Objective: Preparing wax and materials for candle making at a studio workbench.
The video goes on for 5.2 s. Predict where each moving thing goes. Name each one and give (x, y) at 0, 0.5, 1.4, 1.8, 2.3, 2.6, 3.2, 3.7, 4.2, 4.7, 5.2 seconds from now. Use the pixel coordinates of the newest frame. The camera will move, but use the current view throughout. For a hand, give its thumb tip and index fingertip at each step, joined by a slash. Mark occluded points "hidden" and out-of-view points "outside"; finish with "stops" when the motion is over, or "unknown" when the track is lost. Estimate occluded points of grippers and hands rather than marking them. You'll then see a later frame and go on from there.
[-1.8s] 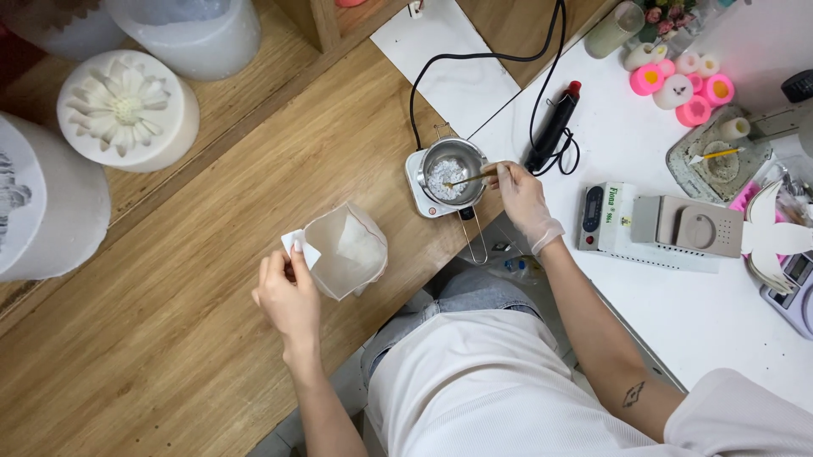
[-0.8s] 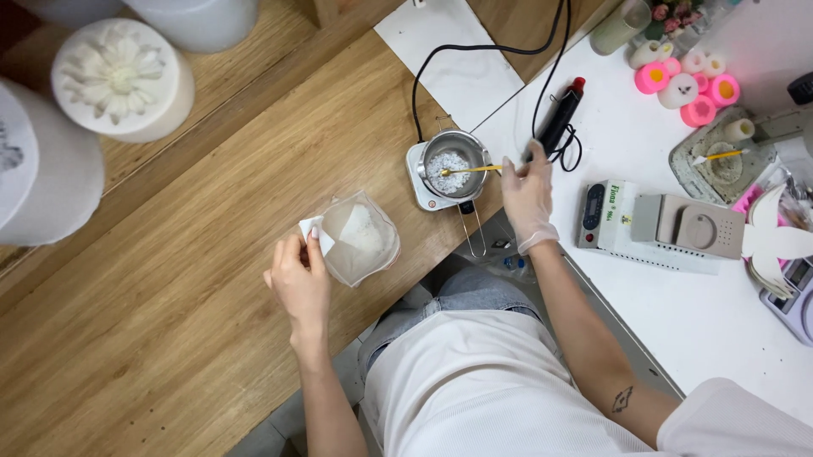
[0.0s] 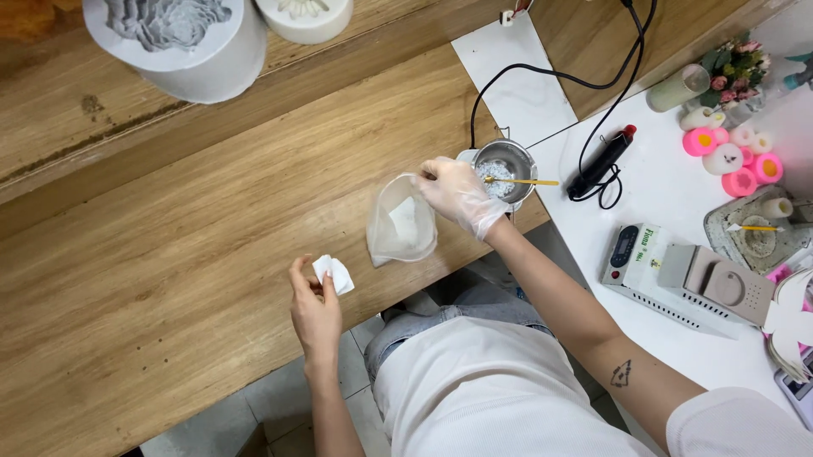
clear zip bag of wax pellets: (403, 221) (402, 219) (408, 215) (402, 215) (409, 267) (404, 267) (399, 242) (402, 251) (401, 229) (382, 217) (373, 226)
folded white tissue: (333, 274) (330, 276) (342, 244) (338, 251) (317, 292) (311, 314) (332, 282) (351, 264) (347, 237) (325, 242) (326, 228)
left hand: (326, 275)/(309, 258) (306, 274)/(319, 267) (353, 228)/(352, 239) (348, 232)/(348, 245) (321, 269)/(303, 263) (292, 295)/(304, 278) (318, 288)/(327, 267) (347, 265)/(348, 242) (372, 237)/(361, 228) (325, 223)/(301, 210) (321, 232)/(303, 211)
right hand: (414, 180)/(424, 179) (430, 182)/(436, 192) (448, 185)/(459, 186) (444, 185)/(451, 186) (452, 255)/(445, 204) (443, 297)/(419, 248) (414, 204)/(410, 189) (399, 210)/(401, 208) (409, 220)/(401, 196) (389, 198)/(384, 177) (368, 212)/(372, 204)

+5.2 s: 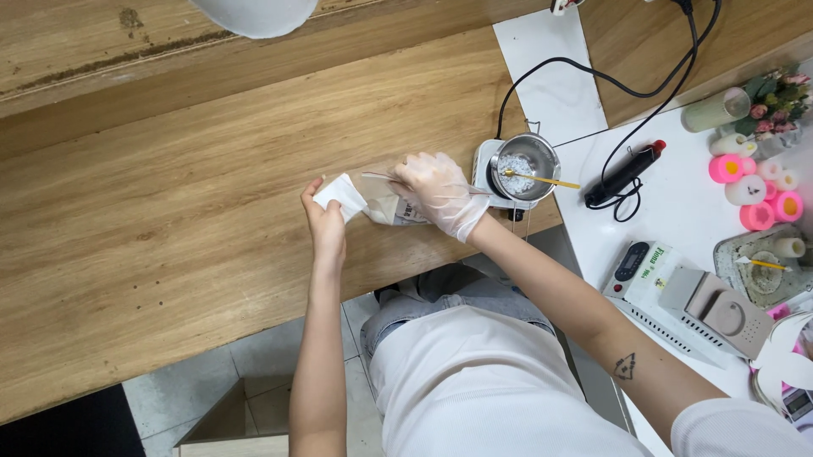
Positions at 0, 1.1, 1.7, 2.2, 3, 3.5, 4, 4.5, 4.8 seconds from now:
clear zip bag of wax pellets: (395, 201) (408, 196) (405, 195) (405, 193) (412, 189) stops
folded white tissue: (340, 198) (377, 197) (362, 199) (366, 195) (365, 166) stops
left hand: (335, 201)/(319, 177) (381, 197)/(384, 190) (368, 200)/(368, 198) (368, 196)/(371, 196) (358, 164)/(361, 140) (370, 169)/(371, 155) stops
right hand: (391, 186)/(397, 178) (408, 186)/(411, 165) (435, 211)/(438, 193) (433, 202)/(433, 190) (467, 172)/(466, 165) (481, 176)/(481, 171) (469, 177)/(472, 169) (459, 171)/(466, 165) (459, 170)/(463, 162)

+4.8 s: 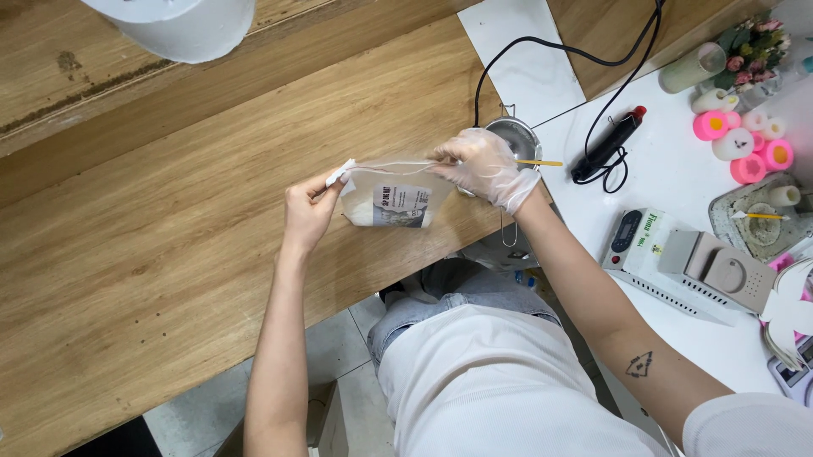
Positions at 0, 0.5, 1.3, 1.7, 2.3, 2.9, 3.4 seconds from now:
clear zip bag of wax pellets: (394, 196) (389, 197) (384, 202) (383, 203) (381, 204) (387, 217) (396, 218)
left hand: (343, 179)/(343, 165) (339, 176)/(342, 164) (335, 178)/(336, 170) (337, 179)/(339, 171) (334, 178)/(337, 166) (343, 190)/(340, 177) (358, 191)/(359, 176)
right hand: (433, 170)/(436, 161) (419, 172)/(423, 160) (377, 177)/(379, 164) (363, 177)/(363, 168) (364, 178)/(363, 168) (373, 188)/(371, 177) (392, 191)/(387, 180)

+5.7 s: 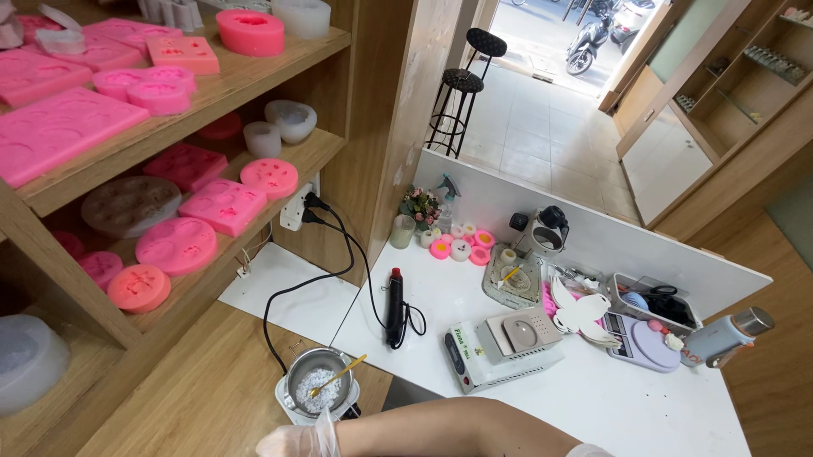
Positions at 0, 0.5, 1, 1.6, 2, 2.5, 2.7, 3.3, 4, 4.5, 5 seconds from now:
right hand: outside outside outside outside outside outside outside outside/(245, 452) (280, 453)/(270, 447) (272, 454)/(262, 445) outside

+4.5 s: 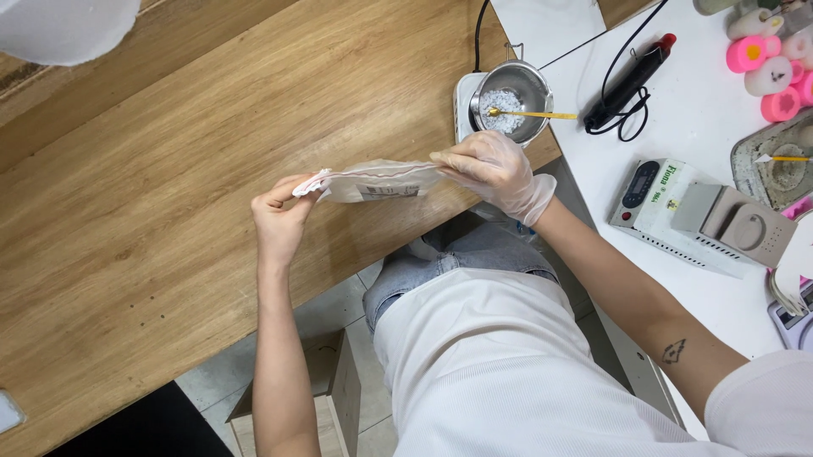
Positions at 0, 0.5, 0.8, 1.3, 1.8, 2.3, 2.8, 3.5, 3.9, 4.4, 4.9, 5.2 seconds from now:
clear zip bag of wax pellets: (382, 182) (378, 181) (379, 181) (377, 182) (378, 182) (377, 182) (375, 182) (374, 183) (372, 186) (370, 189) (366, 195) (367, 196)
right hand: (441, 171)/(442, 158) (435, 173)/(422, 163) (435, 179)/(429, 167) (422, 172)/(420, 156) (419, 168)/(425, 159) (415, 171)/(417, 157) (411, 172)/(413, 161) (400, 175)/(398, 161) (396, 178)/(398, 166) (385, 185)/(384, 168) (371, 185)/(378, 175) (368, 187)/(374, 177)

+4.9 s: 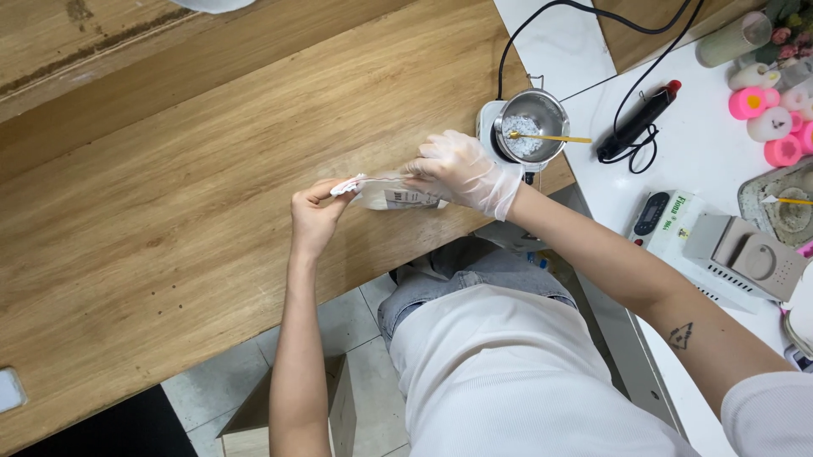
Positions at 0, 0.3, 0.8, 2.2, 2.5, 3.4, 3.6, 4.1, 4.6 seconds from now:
clear zip bag of wax pellets: (401, 193) (402, 194) (400, 201) (396, 189) (397, 193) (400, 161) (399, 168) (402, 179) (396, 181)
folded white tissue: (348, 185) (350, 187) (354, 190) (336, 184) (337, 195) (357, 175) (358, 167) (359, 174) (355, 193)
left hand: (354, 190)/(355, 177) (356, 191)/(358, 180) (362, 194)/(363, 184) (344, 187)/(346, 177) (345, 196)/(346, 187) (359, 167)/(367, 169) (362, 163)/(368, 162) (362, 173)/(360, 176) (355, 184)/(359, 189)
right hand: (408, 182)/(415, 173) (405, 184)/(412, 175) (397, 189)/(403, 178) (406, 175)/(432, 167) (415, 204)/(436, 151) (427, 177)/(441, 161) (430, 176)/(429, 177) (436, 182)/(440, 185) (434, 181)/(437, 187)

